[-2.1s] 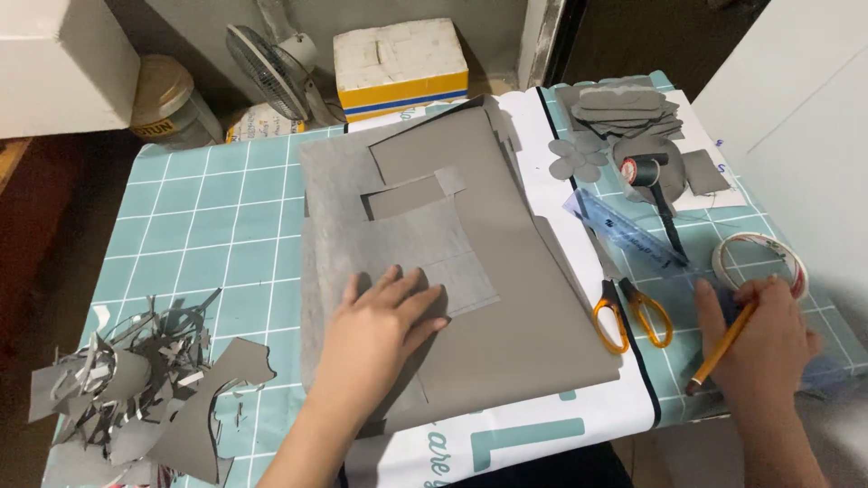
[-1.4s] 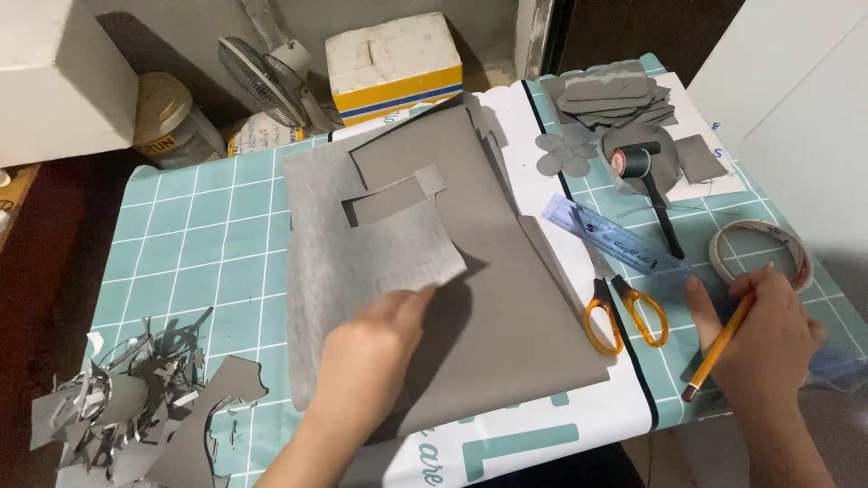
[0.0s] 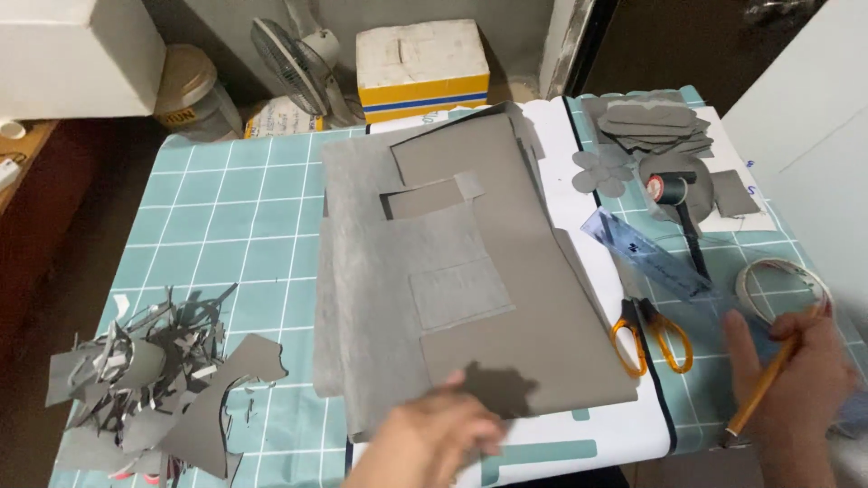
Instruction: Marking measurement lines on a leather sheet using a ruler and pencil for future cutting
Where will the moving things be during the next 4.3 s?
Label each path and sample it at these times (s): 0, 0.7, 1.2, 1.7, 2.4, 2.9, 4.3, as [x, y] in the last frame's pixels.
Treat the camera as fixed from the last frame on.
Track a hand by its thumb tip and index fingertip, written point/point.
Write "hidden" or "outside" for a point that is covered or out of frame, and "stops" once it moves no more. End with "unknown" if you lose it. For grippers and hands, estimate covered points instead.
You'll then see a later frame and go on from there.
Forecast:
orange pencil: [762, 385] [611, 345] [614, 342] [594, 435] [495, 474] [531, 431] [548, 339]
translucent blue ruler: [715, 300] [565, 273] [564, 278] [474, 328] [330, 330] [376, 353] [380, 263]
grey leather sheet with cutouts: [445, 258] [439, 267] [422, 273] [434, 265] [445, 252] stops
left hand: [480, 413]/[499, 425] [448, 368]/[435, 311] [253, 389]/[302, 377] [343, 386]/[374, 348] [356, 371]/[357, 367] [390, 442]/[381, 443] [404, 383]/[400, 322]
right hand: [733, 322]/[777, 333] [557, 300]/[601, 296] [566, 309]/[604, 300] [541, 403]/[561, 404] [438, 454]/[474, 455] [465, 377]/[492, 388] [477, 293]/[495, 299]

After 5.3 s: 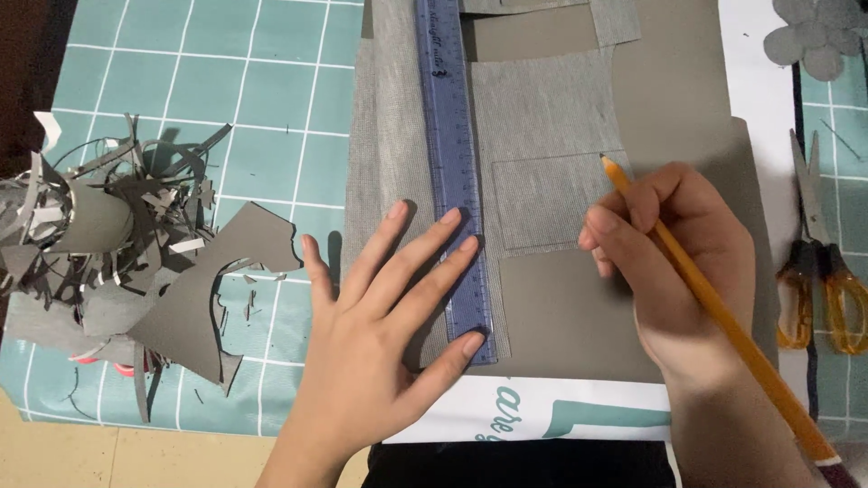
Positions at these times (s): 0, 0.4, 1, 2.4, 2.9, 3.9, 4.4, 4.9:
orange pencil: [716, 309] [721, 303] [695, 396] [678, 372] stops
right hand: [604, 218]/[643, 231] [625, 207]/[637, 233] [558, 330]/[577, 394] [560, 300]/[568, 346] [556, 290]/[563, 332] [557, 286]/[578, 343] [554, 292]/[568, 347] [562, 297]/[573, 361]

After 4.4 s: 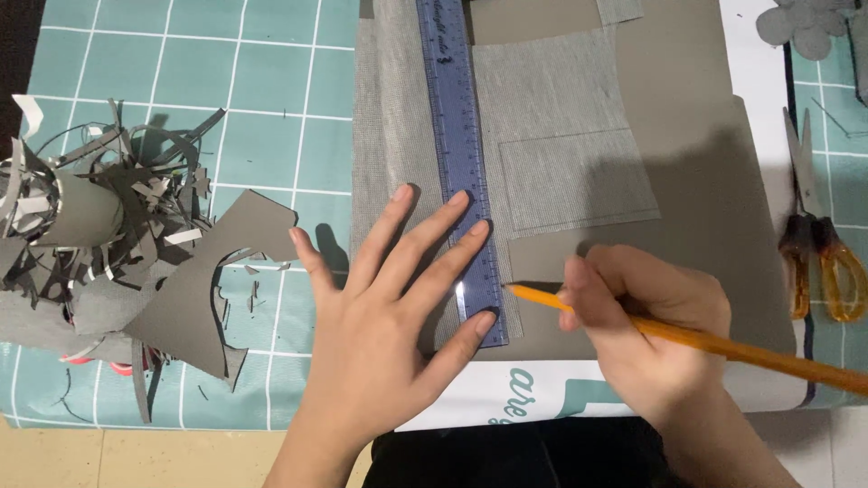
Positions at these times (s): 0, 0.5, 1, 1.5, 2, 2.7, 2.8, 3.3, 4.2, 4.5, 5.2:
orange pencil: [698, 340] [697, 338] [703, 341] [702, 335] [690, 329] [820, 310] [839, 319] [638, 392] [583, 404] [642, 371] [625, 348]
translucent blue ruler: [457, 127] [459, 130] [460, 127] [459, 126] [458, 127] [419, 119] [407, 118] [460, 248] [417, 207] [405, 161] [401, 136]
left hand: [490, 313]/[487, 231] [490, 314]/[489, 232] [493, 312]/[489, 231] [491, 312]/[489, 231] [492, 314]/[487, 232] [454, 303]/[457, 221] [436, 299]/[451, 222] [529, 420]/[510, 323] [485, 337]/[440, 234] [454, 324]/[432, 225] [428, 316]/[433, 233]
right hand: [569, 268]/[583, 322] [577, 272]/[588, 336] [572, 285]/[600, 348] [575, 283]/[590, 339] [571, 263]/[584, 317] [737, 253]/[756, 317] [770, 246]/[760, 291] [542, 395]/[596, 347] [510, 334]/[527, 335] [569, 290]/[578, 297] [538, 289]/[575, 297]

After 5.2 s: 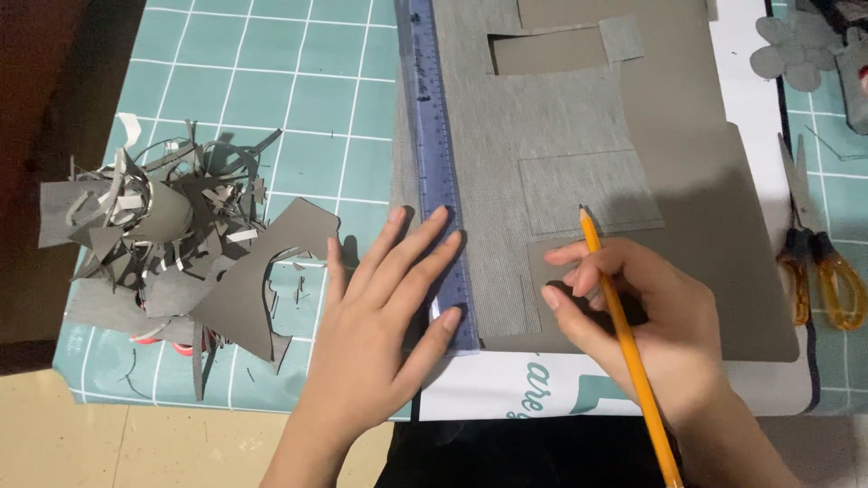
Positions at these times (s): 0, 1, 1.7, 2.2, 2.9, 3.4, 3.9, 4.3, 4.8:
orange pencil: [631, 346] [720, 374] [809, 355] [824, 322] outside [821, 349] [723, 352] [669, 361] [700, 358]
translucent blue ruler: [435, 156] [493, 273] [558, 294] [578, 300] [644, 174] [640, 129] [590, 165] [553, 159] [549, 185]
grey leather sheet with cutouts: [566, 138] [566, 138] [566, 138] [566, 138] [574, 140] [587, 135] [595, 141] stops
left hand: [454, 310]/[460, 239] [550, 395]/[580, 331] [537, 401]/[583, 348] [532, 400]/[577, 356] [454, 337]/[447, 275] [485, 330]/[506, 304] [498, 335]/[504, 314] [500, 336]/[506, 320] [496, 357]/[492, 352]
right hand: [551, 292]/[585, 299] [641, 372]/[682, 335] [698, 326]/[753, 309] [710, 277]/[783, 283] [775, 303]/[825, 286] [703, 262]/[747, 287] [639, 293]/[689, 297] [600, 314]/[634, 305] [619, 307]/[653, 299]

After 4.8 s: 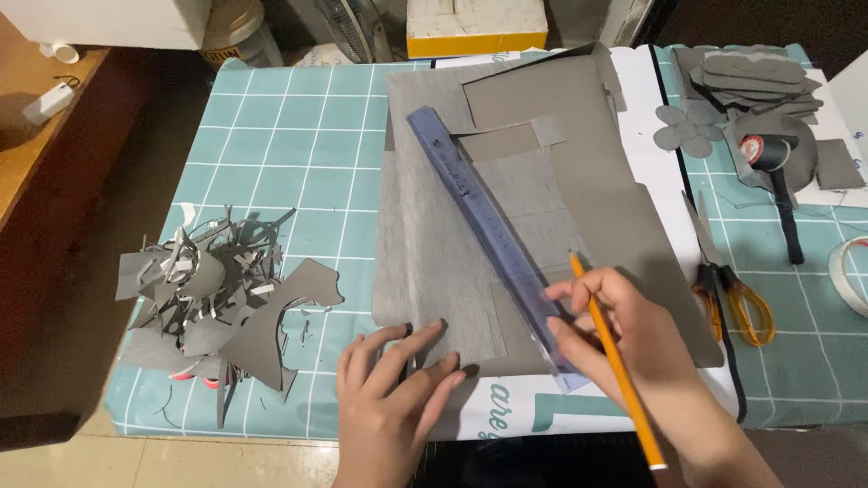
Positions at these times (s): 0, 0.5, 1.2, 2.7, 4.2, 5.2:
orange pencil: [616, 363] [604, 338] [617, 328] [626, 330] [640, 336] [628, 339]
translucent blue ruler: [491, 236] [451, 232] [451, 206] stops
left hand: [455, 370]/[451, 365] [477, 337]/[469, 273] [482, 320]/[479, 269] stops
right hand: [552, 327]/[576, 319] [544, 290]/[560, 293] [566, 279]/[583, 292] [564, 294]/[583, 296] [567, 292]/[565, 305] [544, 308]/[534, 339]

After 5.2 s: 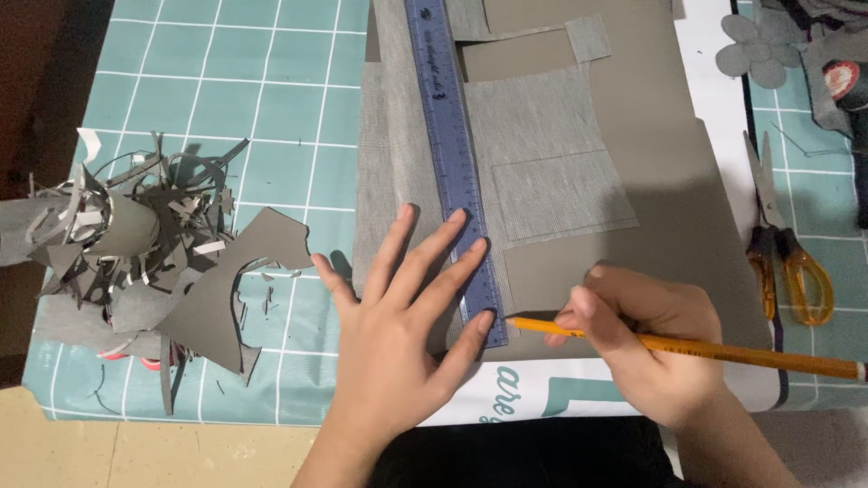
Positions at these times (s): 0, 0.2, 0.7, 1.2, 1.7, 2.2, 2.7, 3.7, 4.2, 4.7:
orange pencil: [692, 348] [685, 345] [683, 332] [681, 321] [674, 308] [678, 300] [674, 281] [660, 257] [662, 257] [649, 259]
left hand: [487, 314]/[488, 249] [486, 313]/[486, 249] [487, 314]/[488, 250] [487, 315]/[488, 250] [488, 318]/[487, 250] [489, 321]/[474, 283] [492, 320]/[477, 284] [500, 325]/[487, 244] [499, 322]/[486, 245] [497, 317]/[483, 244]
right hand: [578, 300]/[556, 332] [576, 297]/[564, 335] [576, 275]/[572, 317] [574, 263]/[565, 301] [564, 246]/[544, 285] [564, 239]/[543, 289] [564, 221]/[540, 267] [556, 199]/[533, 249] [564, 196]/[548, 245] [550, 195]/[551, 257]

